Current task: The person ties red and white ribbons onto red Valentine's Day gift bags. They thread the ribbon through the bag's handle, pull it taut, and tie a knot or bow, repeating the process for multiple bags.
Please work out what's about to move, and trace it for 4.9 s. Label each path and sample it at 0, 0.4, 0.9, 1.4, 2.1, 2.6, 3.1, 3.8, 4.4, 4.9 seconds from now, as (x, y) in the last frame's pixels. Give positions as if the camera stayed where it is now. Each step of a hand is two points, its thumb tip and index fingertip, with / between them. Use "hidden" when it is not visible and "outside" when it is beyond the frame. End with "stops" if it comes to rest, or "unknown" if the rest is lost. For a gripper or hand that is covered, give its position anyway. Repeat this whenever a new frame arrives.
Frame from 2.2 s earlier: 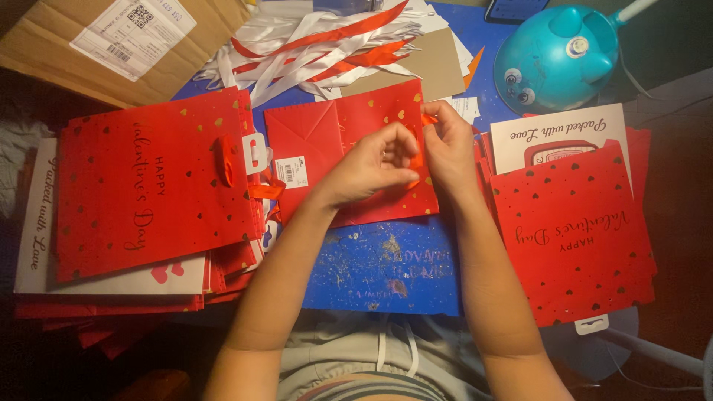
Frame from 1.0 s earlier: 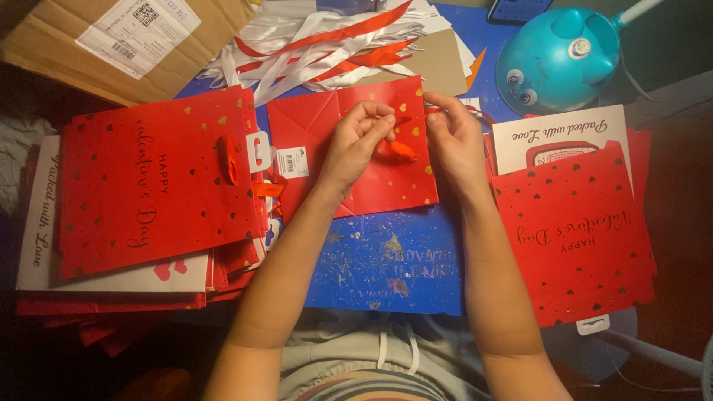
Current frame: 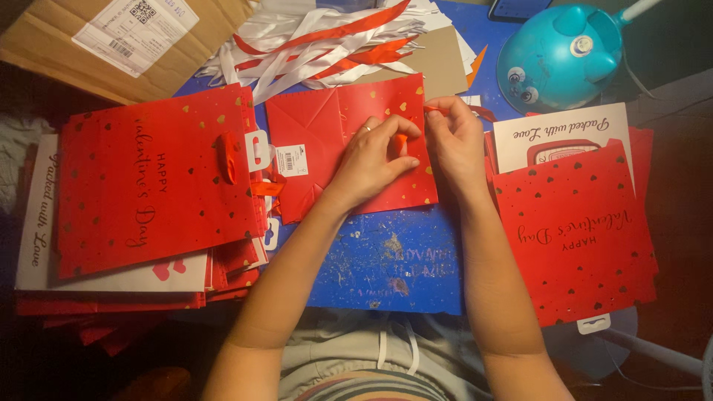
red Valentine's gift bag: (351, 147) (352, 148) (350, 148) (351, 149) (354, 149) (353, 152) (354, 148) (408, 135) (341, 135) (339, 144)
red satin ribbon: (402, 143) (402, 142) (395, 143) (397, 143) (412, 139) (410, 117) (410, 131) (506, 135) (462, 164) (427, 187)
left hand: (416, 162)/(412, 135) (419, 139)/(409, 127) (410, 136)/(405, 127) (409, 136)/(400, 135) (409, 148)/(404, 115) (398, 134)/(389, 101) (381, 138)/(382, 113) (385, 178)/(379, 163) (406, 116)/(395, 108) (422, 153)/(403, 121)
right hand: (430, 110)/(424, 105) (424, 129)/(416, 109) (416, 172)/(406, 115) (426, 160)/(405, 121) (450, 98)/(446, 97) (430, 114)/(421, 102) (410, 130)/(406, 110) (473, 115)/(471, 101) (416, 128)/(416, 141) (451, 93)/(443, 93)

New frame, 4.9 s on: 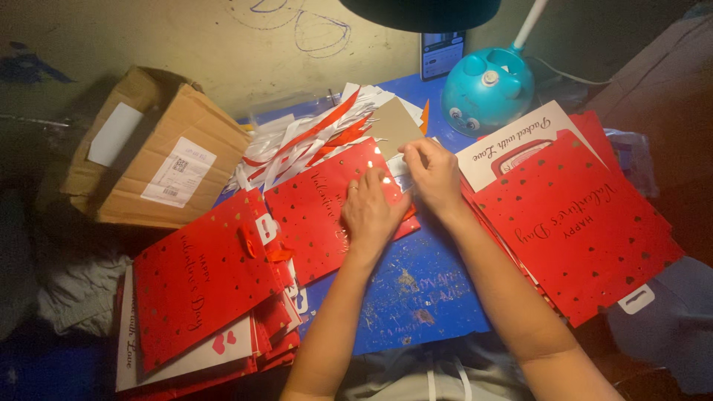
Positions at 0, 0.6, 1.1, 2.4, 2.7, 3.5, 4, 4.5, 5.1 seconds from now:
red satin ribbon: (345, 136) (345, 136) (350, 135) (455, 174) (451, 175) (440, 176) (444, 175) (381, 199) (366, 191)
left hand: (407, 195)/(382, 176) (398, 190)/(383, 176) (398, 189)/(384, 177) (374, 202)/(374, 183) (374, 208)/(372, 188) (383, 204)/(381, 196) (380, 212)/(375, 211) (344, 185)/(347, 186) (350, 180)/(350, 186)
right hand: (405, 144)/(401, 146) (364, 114)/(360, 103) (365, 124)/(364, 120) (385, 188)/(378, 181) (390, 207)/(387, 203) (391, 211)/(392, 207) (393, 197)/(394, 204) (390, 202)/(392, 195) (393, 200)/(394, 194)

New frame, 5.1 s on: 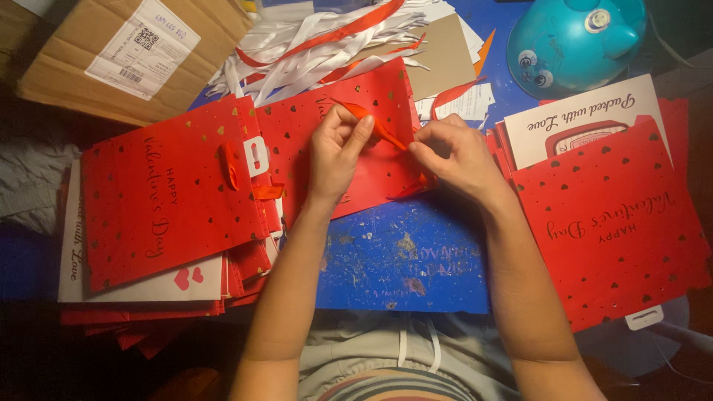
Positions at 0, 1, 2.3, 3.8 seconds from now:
red satin ribbon: (384, 131) (378, 172) (387, 159) (387, 174)
left hand: (370, 115)/(368, 121) (315, 148)/(330, 159) (374, 120)/(383, 115) (387, 125)/(390, 121)
right hand: (415, 150)/(417, 143) (421, 145)/(426, 138) (425, 128)/(430, 112) (422, 144)/(412, 105)

